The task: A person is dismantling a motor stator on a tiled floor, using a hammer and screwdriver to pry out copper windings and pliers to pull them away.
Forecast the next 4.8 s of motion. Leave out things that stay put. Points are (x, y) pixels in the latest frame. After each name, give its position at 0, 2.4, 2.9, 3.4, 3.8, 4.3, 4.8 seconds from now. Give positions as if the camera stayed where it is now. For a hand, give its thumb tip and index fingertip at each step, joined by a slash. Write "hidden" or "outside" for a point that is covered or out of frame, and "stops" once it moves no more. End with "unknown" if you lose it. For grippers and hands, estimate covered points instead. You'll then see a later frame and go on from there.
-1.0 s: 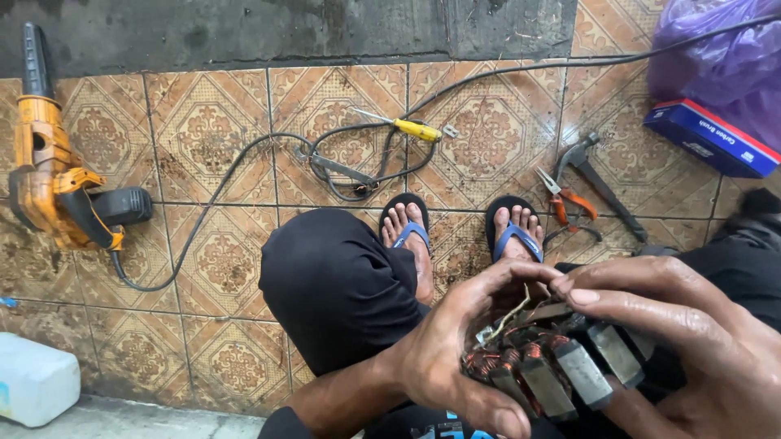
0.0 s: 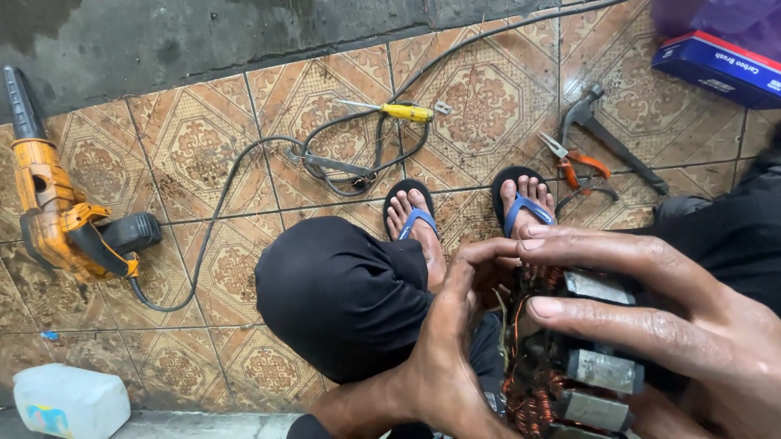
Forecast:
motor stator with copper windings: (571, 354) (570, 363) (571, 359) (569, 349) (546, 368) (575, 353) (553, 158)
left hand: (531, 430)/(518, 247) (485, 279)/(515, 259) (508, 333)/(512, 259) (514, 386)/(509, 254) (486, 432)/(563, 286) (479, 415)/(580, 292) (522, 175)/(502, 147)

